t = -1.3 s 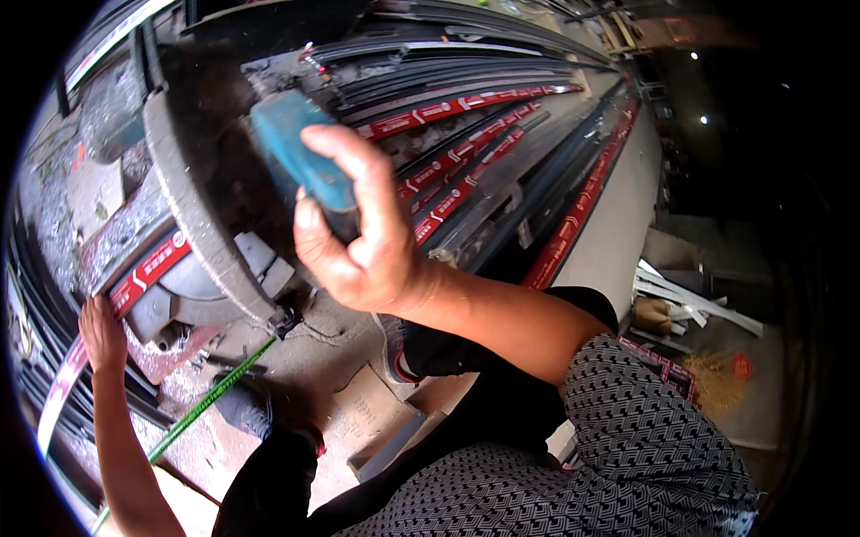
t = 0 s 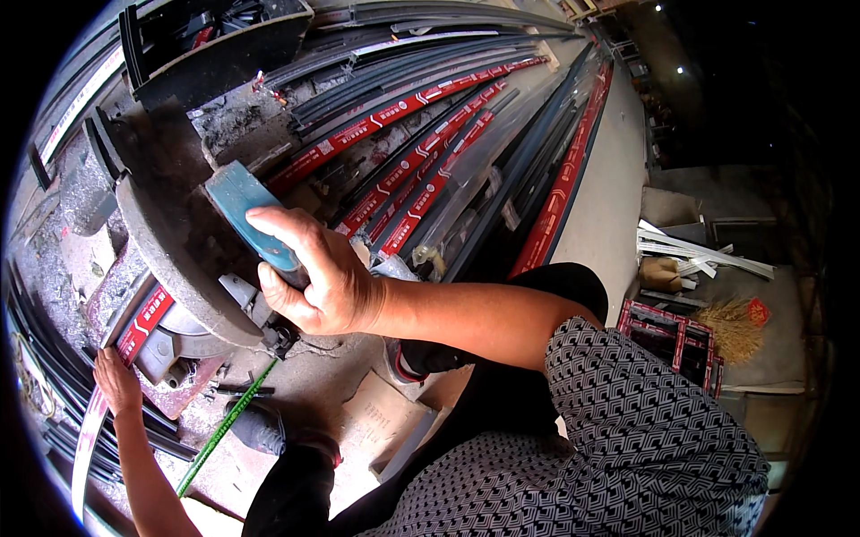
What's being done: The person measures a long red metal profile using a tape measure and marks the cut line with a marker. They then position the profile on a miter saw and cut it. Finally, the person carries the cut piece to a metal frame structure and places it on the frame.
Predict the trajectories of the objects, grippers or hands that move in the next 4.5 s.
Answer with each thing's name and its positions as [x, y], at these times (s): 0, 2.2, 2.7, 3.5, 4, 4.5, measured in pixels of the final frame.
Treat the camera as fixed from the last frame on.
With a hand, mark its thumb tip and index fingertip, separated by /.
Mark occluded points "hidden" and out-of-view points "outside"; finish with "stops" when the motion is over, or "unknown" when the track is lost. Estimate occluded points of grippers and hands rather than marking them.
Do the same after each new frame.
dark metal profile piece with red film: [110, 373] [131, 417] [129, 455] [176, 534] outside outside
miter saw head with blue handle: [202, 228] [120, 138] [102, 133] stops
left hand: [116, 359]/[110, 349] [140, 419]/[126, 396] [144, 472]/[130, 456] outside/[176, 533] outside/[205, 528] outside/[201, 524]

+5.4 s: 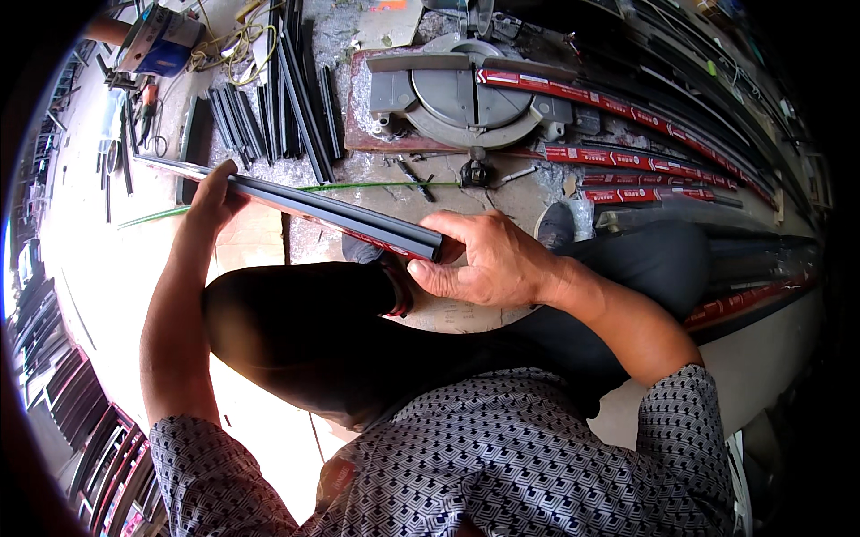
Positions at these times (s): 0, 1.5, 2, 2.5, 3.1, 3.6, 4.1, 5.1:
dark metal profile piece with red film: [255, 189] [265, 208] [271, 204] [271, 182] [177, 210] [71, 393] [143, 516] [99, 439]
tape measure with green blade: [474, 173] [469, 197] [461, 227] [469, 230] [456, 173] [258, 79] [99, 96] [72, 164]
left hand: [236, 161]/[240, 167] [254, 183]/[262, 198] [269, 183]/[275, 197] [279, 170]/[283, 179] [199, 193]/[193, 210] [74, 372]/[72, 390] [134, 512]/[137, 521] [94, 438]/[99, 435]
right hand: [419, 269]/[428, 248] [461, 209]/[477, 180] [465, 242]/[462, 219] [470, 248]/[462, 225] [455, 185]/[464, 179] [290, 81]/[325, 77] [103, 104]/[132, 86] [70, 175]/[89, 154]

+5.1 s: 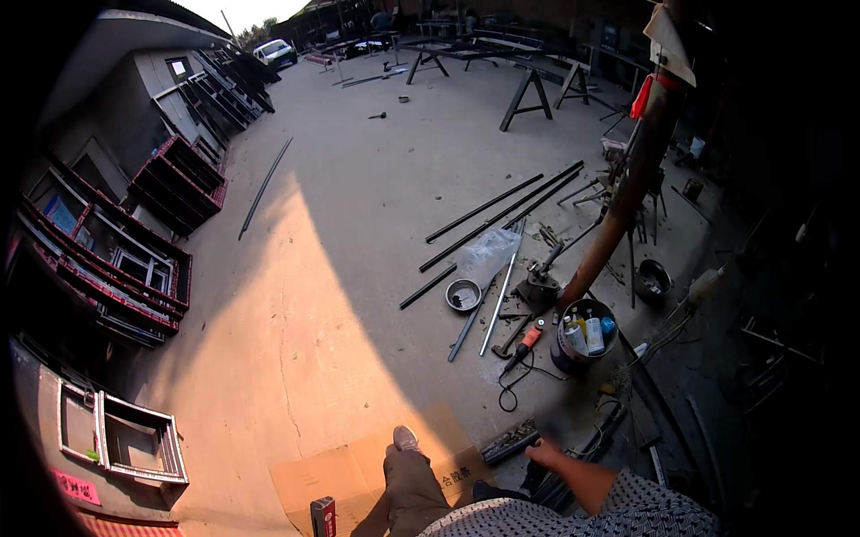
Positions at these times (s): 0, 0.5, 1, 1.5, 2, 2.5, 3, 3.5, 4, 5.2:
dark metal profile piece with red film: [324, 518] [263, 398] [263, 327] [284, 263] [301, 176] [333, 133] [379, 99] [421, 57] [474, 45] [570, 74]
tape measure with green blade: [533, 444] [470, 374] [458, 326] [438, 223] [426, 194] [443, 169] [478, 147] [502, 128] [548, 132] [612, 106]
left hand: [312, 507]/[317, 507] [247, 399]/[252, 402] [239, 322]/[246, 325] [256, 279]/[259, 284] [290, 184]/[292, 184] [319, 126]/[322, 130] [367, 88]/[367, 93] [426, 58]/[424, 62] [476, 62]/[472, 60] [557, 76]/[554, 74]
right hand: [527, 450]/[538, 448] [459, 373]/[469, 378] [449, 322]/[458, 330] [430, 219]/[438, 227] [422, 191]/[425, 199] [440, 166]/[439, 170] [478, 145]/[478, 148] [502, 126]/[501, 129] [548, 130]/[549, 133] [621, 115]/[621, 118]

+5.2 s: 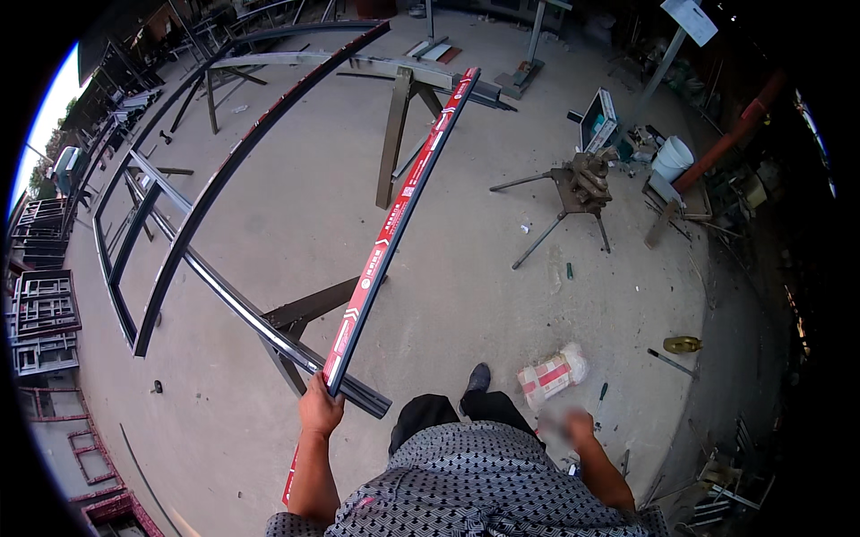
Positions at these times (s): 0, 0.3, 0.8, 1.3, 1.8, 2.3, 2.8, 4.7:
dark metal profile piece with red film: [374, 275] [360, 265] [342, 179] [318, 136] [302, 117] [289, 109] [283, 112] [249, 144]
tape measure with green blade: [546, 402] [577, 324] [518, 254] [461, 195] [415, 134] [403, 159] [383, 138] hidden
left hand: [340, 395]/[324, 373] [342, 388]/[322, 367] [331, 277]/[313, 263] [294, 217]/[281, 206] [268, 172]/[259, 162] [246, 157]/[242, 148] [240, 158]/[237, 148] [259, 131]/[253, 142]
right hand: [566, 412]/[566, 413] [567, 314]/[567, 317] [535, 283]/[536, 286] [453, 191]/[456, 195] [408, 134]/[413, 138] [395, 153]/[400, 159] [376, 132]/[380, 137] [366, 113]/[372, 116]

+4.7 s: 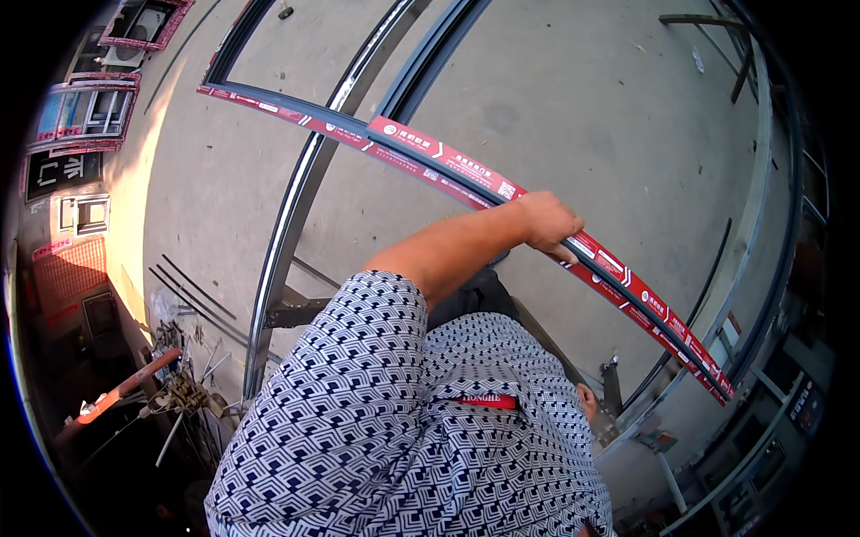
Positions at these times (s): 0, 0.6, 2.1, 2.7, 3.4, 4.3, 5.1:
dark metal profile piece with red film: [558, 228] [572, 213] [576, 224] [584, 231] [650, 277] [625, 411] [610, 441]
tape measure with green blade: hidden hidden hidden hidden [513, 400] [423, 447] [447, 474]
left hand: [571, 262]/[564, 232] [586, 254]/[578, 226] [580, 248]/[576, 223] [575, 247]/[573, 221] [590, 259]/[583, 231] [596, 401]/[593, 377] [599, 432]/[592, 423]
right hand: [578, 384]/[576, 384] [584, 382]/[581, 382] [567, 392]/[563, 392] [549, 396]/[545, 395] [517, 394]/[514, 393] [438, 449]/[435, 443] [456, 475]/[451, 467]

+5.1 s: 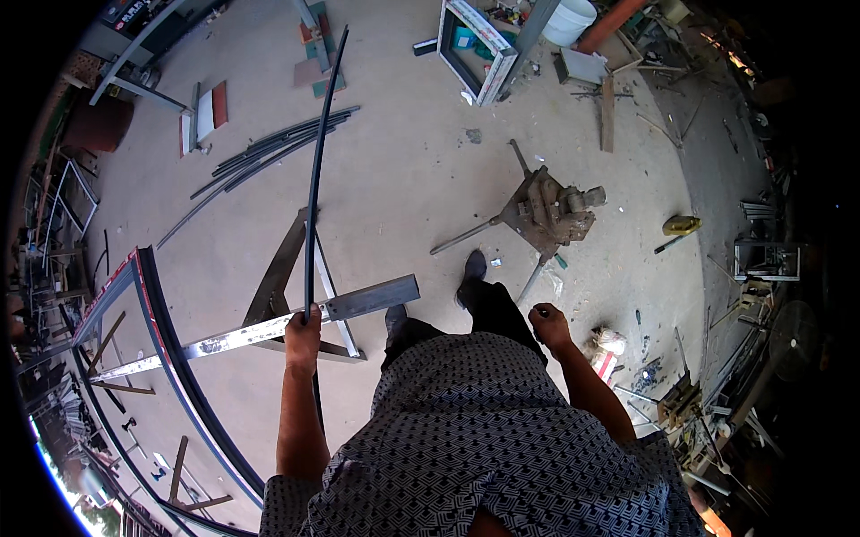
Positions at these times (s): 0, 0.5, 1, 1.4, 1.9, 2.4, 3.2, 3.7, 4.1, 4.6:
dark metal profile piece with red film: [310, 248] [318, 228] [308, 202] [284, 184] [230, 181] [165, 226] [137, 312] [132, 362] [124, 381] [114, 391]
tape measure with green blade: [542, 317] [579, 246] [541, 160] [501, 93] [403, 55] [327, 38] [180, 121] [137, 183] [118, 214] [102, 235]
left hand: [315, 307]/[320, 326] [332, 273]/[340, 294] [322, 225]/[331, 245] [301, 211]/[310, 233] [259, 201]/[272, 219] [185, 217]/[201, 225] [138, 300]/[149, 293] [134, 332]/[140, 322] [123, 360]/[128, 350] [112, 379]/[115, 371]
right hand: [532, 312]/[533, 312] [569, 242]/[569, 241] [558, 202]/[560, 208] [486, 83]/[487, 88] [427, 76]/[433, 80] [310, 45]/[316, 46] [174, 134]/[180, 132] [134, 193]/[139, 190] [117, 224]/[120, 220] [102, 244]/[104, 241]

